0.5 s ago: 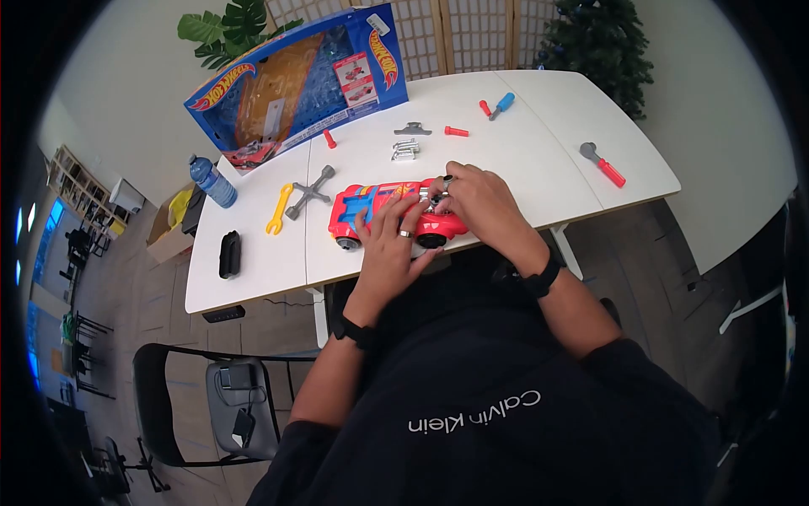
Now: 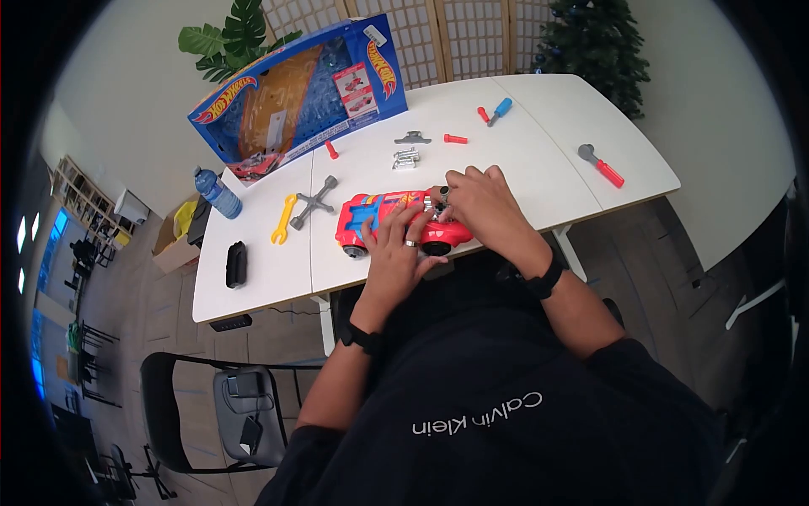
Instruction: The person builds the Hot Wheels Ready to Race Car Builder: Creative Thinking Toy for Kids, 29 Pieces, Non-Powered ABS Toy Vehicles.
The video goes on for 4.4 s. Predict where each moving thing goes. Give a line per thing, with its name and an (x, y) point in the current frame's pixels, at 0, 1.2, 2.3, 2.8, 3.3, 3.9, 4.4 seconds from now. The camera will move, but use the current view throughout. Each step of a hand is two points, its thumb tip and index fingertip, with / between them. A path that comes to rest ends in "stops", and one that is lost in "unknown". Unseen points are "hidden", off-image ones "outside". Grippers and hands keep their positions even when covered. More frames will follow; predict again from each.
red toy race car: (403, 223) (445, 202) (448, 202) (448, 199) (436, 198) (431, 199) (433, 207)
silver ribbed engine piece: (406, 159) (403, 156) hidden (410, 205) (408, 198) (406, 188) (404, 193)
chrome engine block with black intakes: (437, 204) (476, 181) (479, 181) (482, 181) (479, 180) (485, 170) (482, 170)
left hand: (444, 259)/(428, 206) (410, 166)/(405, 146) (411, 216)/(414, 191) (419, 229)/(398, 186) (420, 233)/(387, 217) (393, 227)/(370, 192) (401, 227)/(373, 206)
right hand: (449, 209)/(439, 196) (477, 196)/(476, 172) (471, 199)/(473, 170) (471, 202)/(478, 168) (468, 226)/(474, 169) (473, 213)/(478, 165) (475, 207)/(480, 189)

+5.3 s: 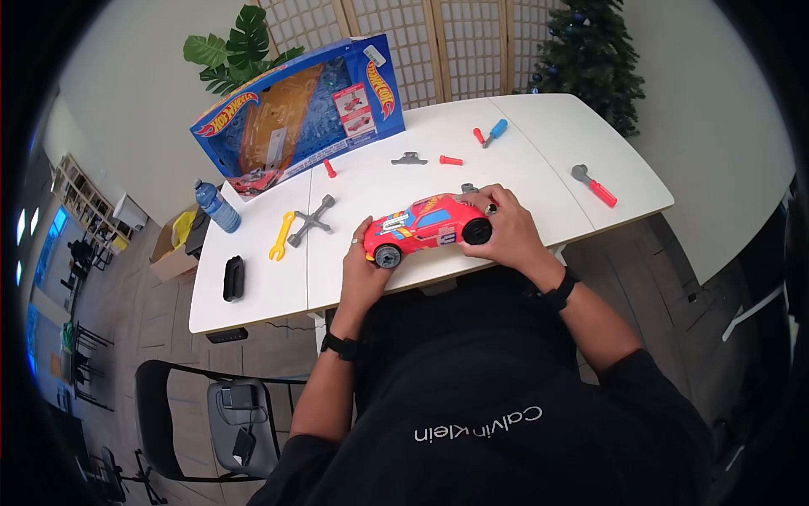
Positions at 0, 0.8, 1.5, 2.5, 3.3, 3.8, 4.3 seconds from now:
red toy race car: (426, 226) (433, 225) (424, 219) (402, 227) (399, 228) (398, 228) (413, 223)
silver ribbed engine piece: (396, 223) (404, 227) (387, 221) (382, 217) (374, 221) (376, 221) (381, 219)
chrome engine block with black intakes: (470, 192) (473, 196) (460, 201) hidden hidden hidden (445, 208)
left hand: (398, 250)/(371, 215) (382, 250)/(372, 217) (383, 239)/(362, 214) (445, 228)/(421, 191) (442, 228)/(417, 193) (446, 232)/(417, 196) (457, 232)/(417, 195)
right hand: (464, 238)/(464, 197) (463, 243)/(468, 196) (466, 186)/(488, 181) (439, 194)/(445, 194) (440, 191)/(445, 195) (438, 190)/(448, 195) (432, 179)/(462, 178)

